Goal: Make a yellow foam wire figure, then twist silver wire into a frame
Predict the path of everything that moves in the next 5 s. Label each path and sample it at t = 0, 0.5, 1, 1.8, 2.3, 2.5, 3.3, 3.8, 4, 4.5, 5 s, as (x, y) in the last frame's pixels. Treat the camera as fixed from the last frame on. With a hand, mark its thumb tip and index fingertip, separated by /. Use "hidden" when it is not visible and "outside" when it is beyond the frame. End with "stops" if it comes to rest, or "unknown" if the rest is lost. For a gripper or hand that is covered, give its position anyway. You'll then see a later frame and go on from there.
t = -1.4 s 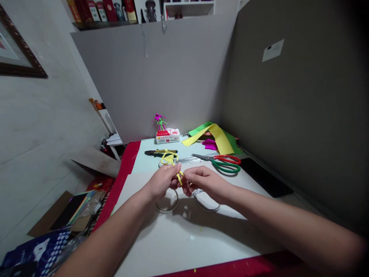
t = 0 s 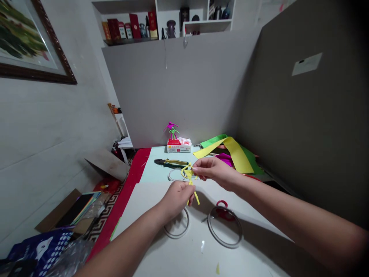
yellow foam wire figure: (189, 175) (176, 129) (173, 130) (174, 131) (175, 131) (175, 131) (178, 131) (177, 130) (176, 131) (178, 132) (180, 133)
left hand: (196, 186)/(191, 202) (183, 177)/(179, 189) (177, 174)/(174, 184) (173, 171)/(173, 183) (174, 171)/(175, 183) (175, 172)/(175, 184) (175, 172)/(175, 183) stops
right hand: (192, 170)/(194, 173) (179, 125)/(179, 124) stops

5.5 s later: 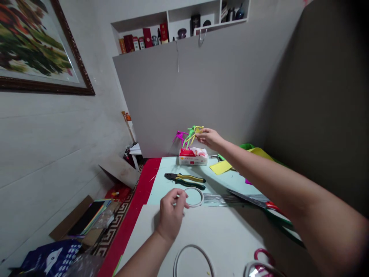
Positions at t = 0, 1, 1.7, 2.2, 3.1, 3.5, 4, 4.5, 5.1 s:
yellow foam wire figure: (195, 134) (172, 177) (187, 137) (187, 139) (187, 142) stops
green foam wire figure: (190, 134) (170, 177) (186, 134) (186, 137) (186, 140) (185, 140) (186, 140) stops
left hand: (184, 192)/(187, 198) (174, 185)/(177, 185) (186, 198)/(187, 193) (193, 206)/(195, 201) (193, 208)/(199, 203) (192, 207)/(200, 204) (191, 208)/(200, 205) (188, 206)/(198, 203) (185, 208)/(195, 204)
right hand: (195, 132)/(194, 132) (170, 168)/(172, 172) (188, 131)/(187, 131) unknown

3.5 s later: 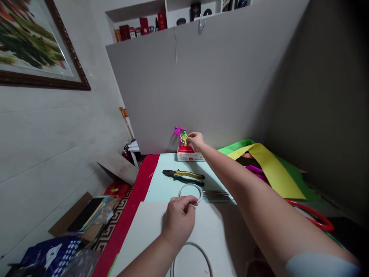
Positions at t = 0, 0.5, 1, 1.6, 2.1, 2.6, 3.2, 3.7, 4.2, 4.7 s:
thin silver wire: hidden hidden hidden hidden hidden hidden hidden (237, 181) (260, 201) (227, 213)
left hand: (191, 205)/(199, 202) (189, 206)/(199, 203) (187, 204)/(197, 201) (184, 206)/(194, 202) (188, 208)/(185, 198) (184, 211)/(187, 207) (182, 211)/(186, 207) (185, 209)/(185, 203) (194, 216)/(198, 206) (232, 236)/(231, 232)
right hand: (186, 136)/(187, 135) (188, 137)/(189, 135) (193, 135)/(194, 133) (255, 178)/(253, 175) (226, 194)/(225, 187) (230, 194)/(228, 185) (230, 198)/(227, 189) (232, 183)/(228, 174) (263, 190)/(262, 192) (244, 195)/(235, 191)

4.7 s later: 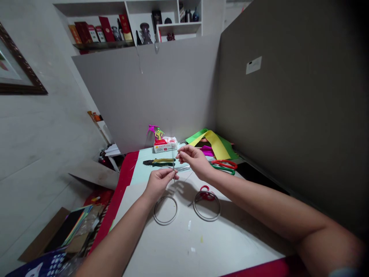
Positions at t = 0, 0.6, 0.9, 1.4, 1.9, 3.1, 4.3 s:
thin silver wire: (175, 163) (163, 161) (174, 163) (186, 175) (190, 177) (193, 179) (200, 168)
thin silver wire: hidden hidden (176, 166) (191, 174) (192, 176) (196, 178) (185, 183)
left hand: (177, 171)/(178, 173) (171, 168)/(172, 171) (182, 177)/(182, 180) (192, 184)/(193, 189) (195, 186)/(195, 191) (195, 187)/(196, 192) (188, 181)/(189, 183)
right hand: (180, 152)/(179, 152) (182, 165)/(182, 162) (177, 169)/(176, 171) (189, 177)/(192, 180) (191, 179)/(194, 182) (191, 177)/(195, 181) (197, 169)/(200, 171)

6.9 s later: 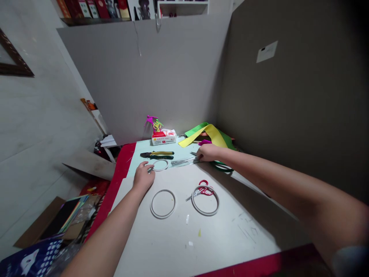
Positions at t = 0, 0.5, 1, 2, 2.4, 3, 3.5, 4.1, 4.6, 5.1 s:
thin silver wire: (198, 160) (231, 184) (231, 184) (231, 184) (231, 184) (231, 184) (225, 180) (229, 179) (231, 180) (207, 212)
white tape roll: (205, 200) (205, 200) (206, 198) (185, 173) stops
small red scissors: (202, 189) (202, 189) (199, 185) (184, 166) stops
right hand: (198, 159)/(197, 155) (222, 179)/(217, 178) (203, 187)/(201, 184) outside/(164, 227) unknown

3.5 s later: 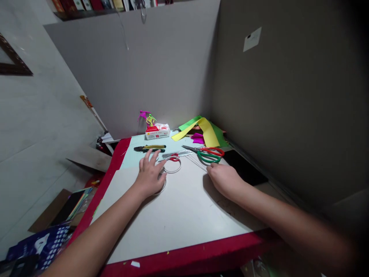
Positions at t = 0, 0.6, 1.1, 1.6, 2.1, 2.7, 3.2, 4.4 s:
thin silver wire: (205, 169) (208, 169) (210, 169) (173, 195) (167, 175) (169, 196) (168, 213) (158, 207)
left hand: (165, 172)/(166, 162) (162, 168)/(166, 160) (165, 169)/(167, 165) (147, 153)/(164, 155) (146, 154)/(164, 149) (172, 170)/(176, 161) (186, 195)/(205, 206) (169, 176)/(193, 198)
right hand: (214, 173)/(213, 177) (214, 169)/(213, 169) (216, 166)/(214, 167) (169, 193)/(163, 197) (183, 160)/(178, 168) (167, 188)/(170, 197) (172, 186)/(171, 185) (174, 174)/(178, 177)

